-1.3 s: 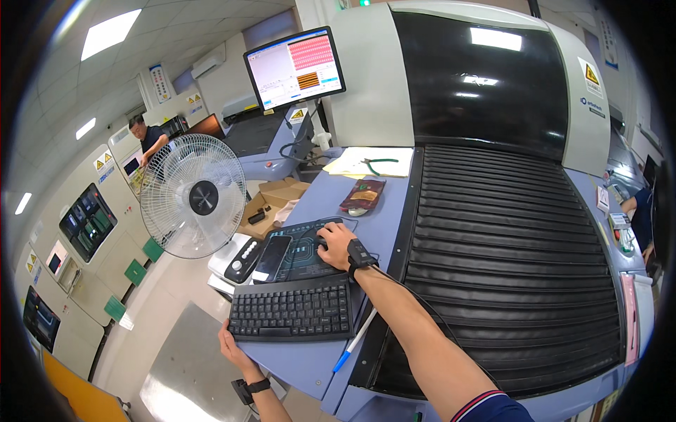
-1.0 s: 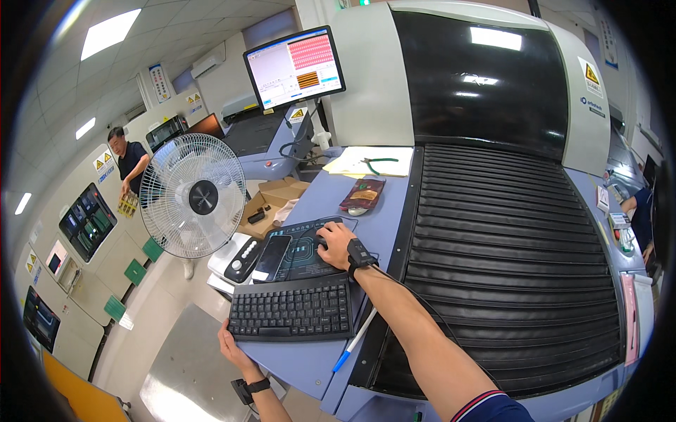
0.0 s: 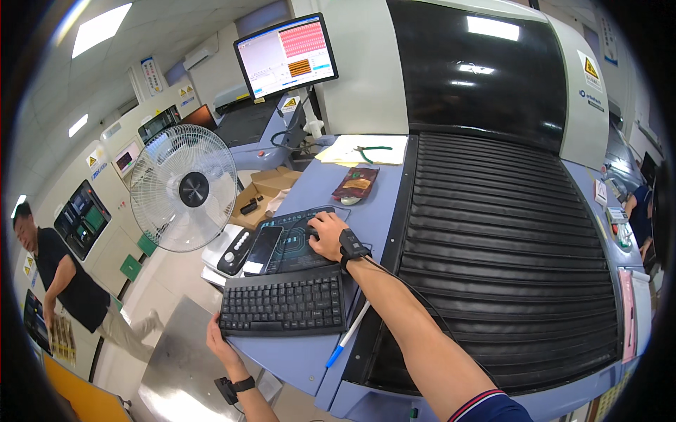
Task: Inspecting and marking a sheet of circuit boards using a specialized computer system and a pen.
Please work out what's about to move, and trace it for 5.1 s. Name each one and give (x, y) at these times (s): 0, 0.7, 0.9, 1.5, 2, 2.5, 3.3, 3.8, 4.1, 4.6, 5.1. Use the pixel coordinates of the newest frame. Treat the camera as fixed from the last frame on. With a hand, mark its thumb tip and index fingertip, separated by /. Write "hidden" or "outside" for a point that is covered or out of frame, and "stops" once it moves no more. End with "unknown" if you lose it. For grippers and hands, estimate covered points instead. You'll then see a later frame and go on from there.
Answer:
left hand: (213, 322)/(218, 312) (243, 307)/(235, 295) (246, 309)/(238, 298) stops

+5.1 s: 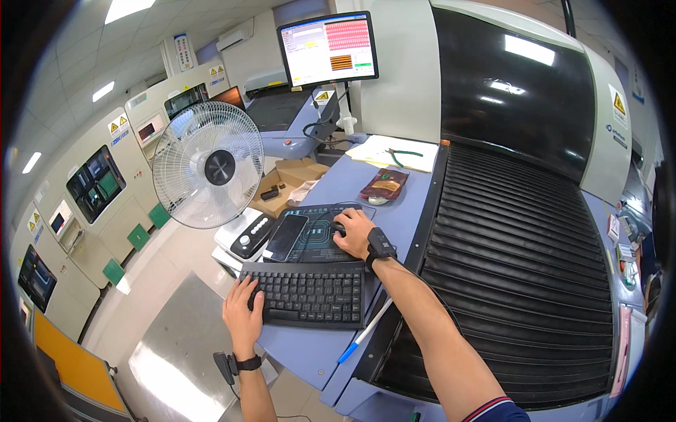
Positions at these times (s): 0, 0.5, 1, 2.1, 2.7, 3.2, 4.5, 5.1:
right hand: (338, 233)/(337, 220) (346, 219)/(351, 203) unknown

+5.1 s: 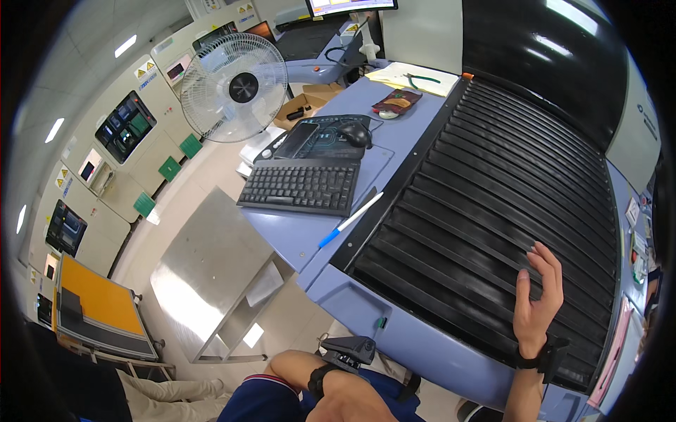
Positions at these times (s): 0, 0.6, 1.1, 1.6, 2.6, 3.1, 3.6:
left hand: outside outside outside outside (277, 313)/(374, 322) (351, 371)/(386, 361) (399, 383)/(403, 375)

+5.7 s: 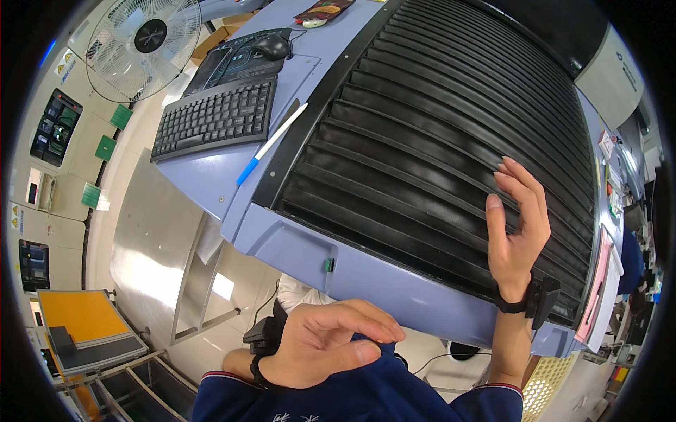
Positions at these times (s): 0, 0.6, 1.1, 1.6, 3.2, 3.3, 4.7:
left hand: (367, 352)/(384, 339) (361, 349)/(376, 341) (359, 351)/(371, 337) (271, 305)/(275, 304) (341, 392)/(339, 379) (339, 379)/(336, 371) (365, 345)/(373, 342)

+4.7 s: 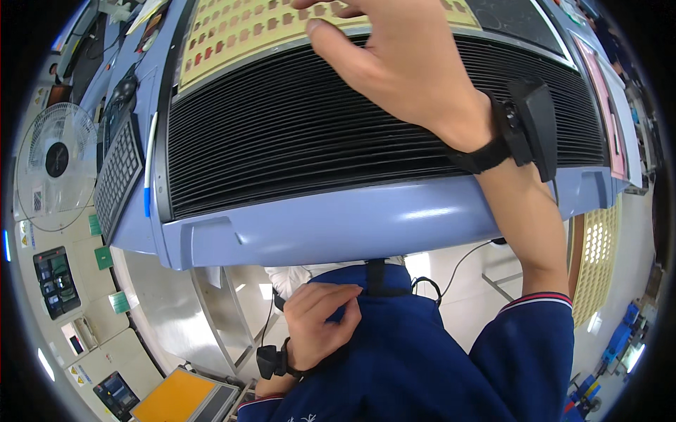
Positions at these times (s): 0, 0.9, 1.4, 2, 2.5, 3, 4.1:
yellow circuit board sheet: (285, 16) (285, 16) (285, 16) outside hidden outside outside
left hand: (349, 298)/(355, 291) (276, 383)/(289, 371) outside (246, 47)/(205, 43) (221, 16)/(210, 19) (149, 74)/(159, 76) (147, 180)/(133, 161)
right hand: (322, 22)/(314, 0) (340, 29)/(325, 7) (377, 14)/outside (401, 13)/outside unknown

